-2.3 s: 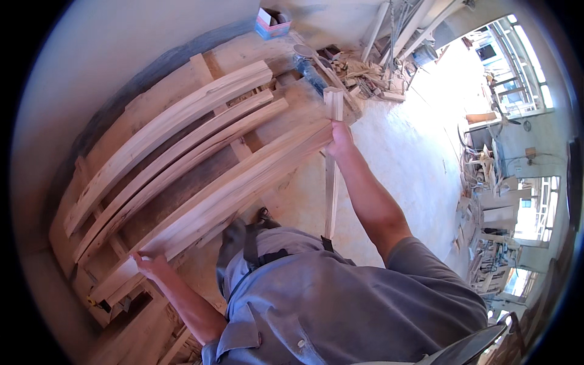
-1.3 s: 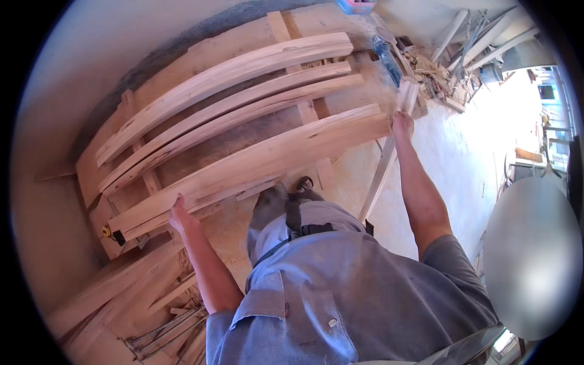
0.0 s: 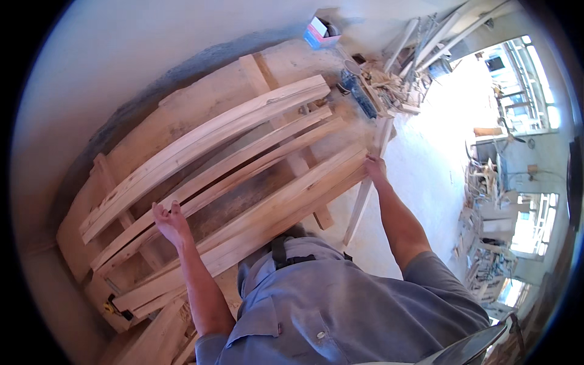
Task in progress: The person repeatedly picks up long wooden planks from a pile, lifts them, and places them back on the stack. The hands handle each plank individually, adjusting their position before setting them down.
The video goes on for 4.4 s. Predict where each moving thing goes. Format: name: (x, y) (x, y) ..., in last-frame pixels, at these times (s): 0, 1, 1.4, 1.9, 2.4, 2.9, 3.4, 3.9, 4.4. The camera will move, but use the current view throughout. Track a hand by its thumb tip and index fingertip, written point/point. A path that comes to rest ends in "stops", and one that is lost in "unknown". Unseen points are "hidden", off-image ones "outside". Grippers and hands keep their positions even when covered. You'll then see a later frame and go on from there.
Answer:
long pale wooden plank: (260, 224) (252, 240) stops
long pale wooden plank with small knots: (208, 175) (220, 164) (237, 147) (187, 177) (166, 211) (162, 213) (161, 213) (195, 188) (228, 173)
left hand: (174, 204)/(154, 205) (150, 219)/(154, 221) (156, 212)/(158, 210) (152, 214)/(152, 211) (142, 240)/(145, 217) (137, 246)/(141, 216) (132, 246)/(135, 216) stops
right hand: (365, 159)/(368, 155) (320, 110)/(318, 108) (339, 89)/(339, 77) (356, 85)/(349, 77) (363, 97)/(354, 91) (362, 105)/(353, 99) (363, 110)/(354, 105) (359, 109)/(348, 107) (359, 111)/(349, 109)

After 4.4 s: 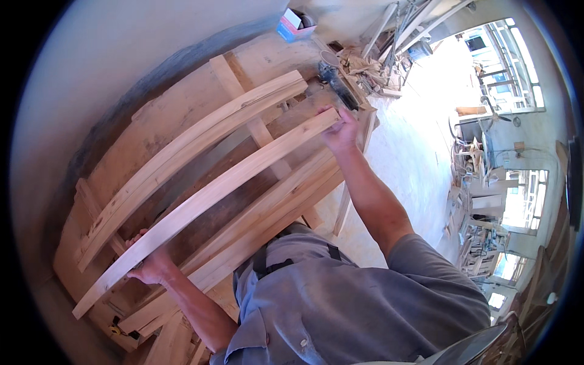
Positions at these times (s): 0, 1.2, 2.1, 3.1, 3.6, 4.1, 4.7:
long pale wooden plank with small knots: (210, 193) (163, 210) (183, 186) (197, 170) (206, 169) (203, 175) (170, 194)
left hand: (124, 272)/(126, 244) (135, 243)/(137, 221) (136, 245)/(138, 242) (130, 223)/(134, 224) (126, 220)/(130, 221) (128, 221)/(131, 221) (169, 198)/(156, 189)
right hand: (342, 107)/(331, 106) (319, 84)/(312, 84) (308, 90)/(312, 93) (294, 105)/(295, 109) (293, 96)/(301, 104) (295, 92)/(301, 97) (307, 86)/(311, 88)

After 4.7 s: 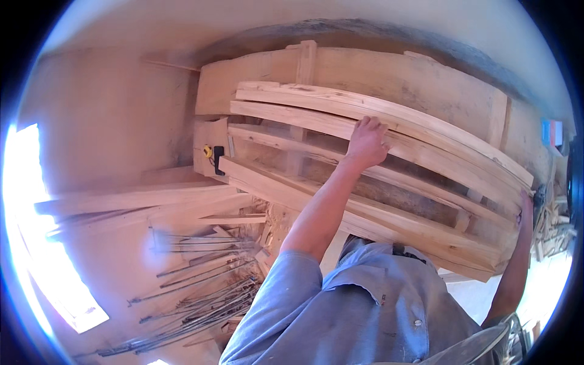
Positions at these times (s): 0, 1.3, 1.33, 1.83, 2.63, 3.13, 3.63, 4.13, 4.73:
long wooden plank with dark streaks: (381, 173) (382, 169) (382, 169) (385, 166) (392, 164) (401, 173) (411, 163) (390, 161) (365, 159)
left hand: (390, 147)/(387, 128) (340, 152)/(329, 153) (342, 150)/(335, 152) (338, 159)/(342, 152) (297, 171)/(304, 160) (305, 183)/(306, 177) (301, 163)/(301, 164) (269, 161)/(288, 139) (239, 193)/(260, 150)
right hand: (523, 190)/(522, 193) (513, 216)/(512, 215) (513, 217)/(512, 216) (528, 239)/(531, 229) (525, 272)/(531, 258) (524, 282)/(521, 275) (527, 277)/(523, 268) (524, 253)/(528, 239) (522, 219)/(519, 210)

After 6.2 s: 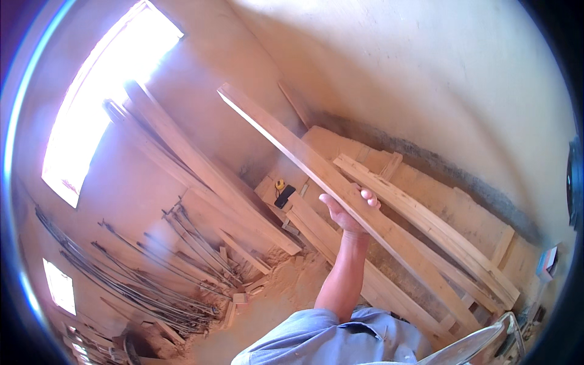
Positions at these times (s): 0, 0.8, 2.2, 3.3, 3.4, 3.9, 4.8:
long pale wooden plank with small knots: (429, 255) hidden (394, 238) (431, 270) (430, 272) (429, 268) (429, 238)
long wooden plank with dark streaks: (365, 214) (362, 223) (403, 231) (434, 265) (434, 267) (433, 261) (435, 231)
left hand: (320, 198)/(352, 184) (310, 205)/(344, 192) (398, 233)/(393, 213) (413, 257)/(422, 242) (409, 257)/(405, 240) (390, 225)/(390, 228) (375, 284)/(381, 267)
right hand: (498, 308)/(498, 304) (485, 328)/(483, 327) (459, 292)/(465, 273) (464, 322)/(475, 322) (470, 325)/(473, 326) (481, 307)/(480, 307) (462, 342)/(472, 338)

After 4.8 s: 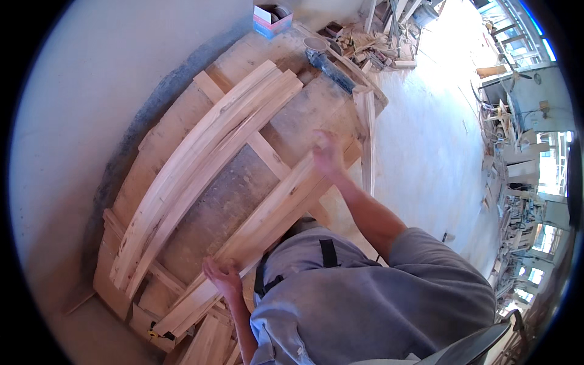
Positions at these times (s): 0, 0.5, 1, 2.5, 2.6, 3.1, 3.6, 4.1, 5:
long pale wooden plank: (260, 228) (260, 228) (260, 228) (275, 231) (277, 225) (230, 256) (220, 244) (220, 224) (186, 241)
left hand: (228, 262)/(208, 256) (240, 262)/(217, 250) (245, 264)/(224, 253) (218, 293)/(218, 281) (217, 292)/(217, 280) (211, 281)/(212, 273) (192, 278)/(193, 255) (196, 249)/(196, 243) (190, 261)/(180, 253)
right hand: (316, 146)/(316, 132) (358, 178)/(361, 168) (327, 263)/(319, 255) (363, 145)/(360, 136) (370, 143)/(364, 134) (377, 116)/(363, 108) (371, 103)/(358, 98) (360, 81)/(347, 80) (360, 90)/(353, 90)

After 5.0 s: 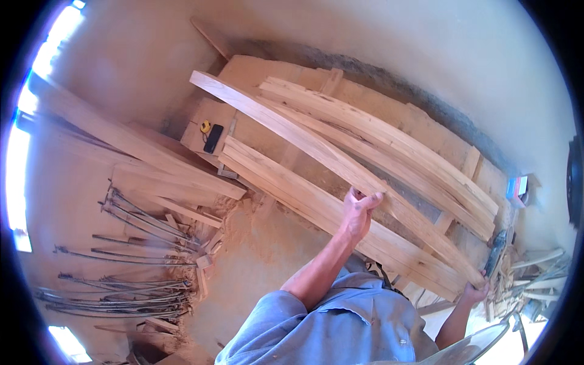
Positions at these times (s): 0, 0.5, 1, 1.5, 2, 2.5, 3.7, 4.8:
long pale wooden plank: (351, 172) (347, 176) (371, 203) (416, 226) (406, 221) (399, 200) (393, 195) (393, 195)
long pale wooden plank: (333, 208) (333, 208) (333, 208) (333, 208) (333, 208) (333, 208) (397, 242) (426, 235)
left hand: (379, 195)/(374, 179) (360, 205)/(379, 184) (344, 192)/(362, 176) (338, 188)/(353, 176) (340, 178)/(344, 179) (343, 162)/(340, 164) (335, 172)/(330, 170) (338, 183)/(335, 182)
right hand: (487, 281)/(486, 276) (487, 287)/(489, 276) (491, 286)/(494, 271) (488, 278)/(489, 272) (483, 266)/(479, 263) (467, 244)/(463, 249) (458, 278)/(453, 277) (493, 271)/(492, 267)

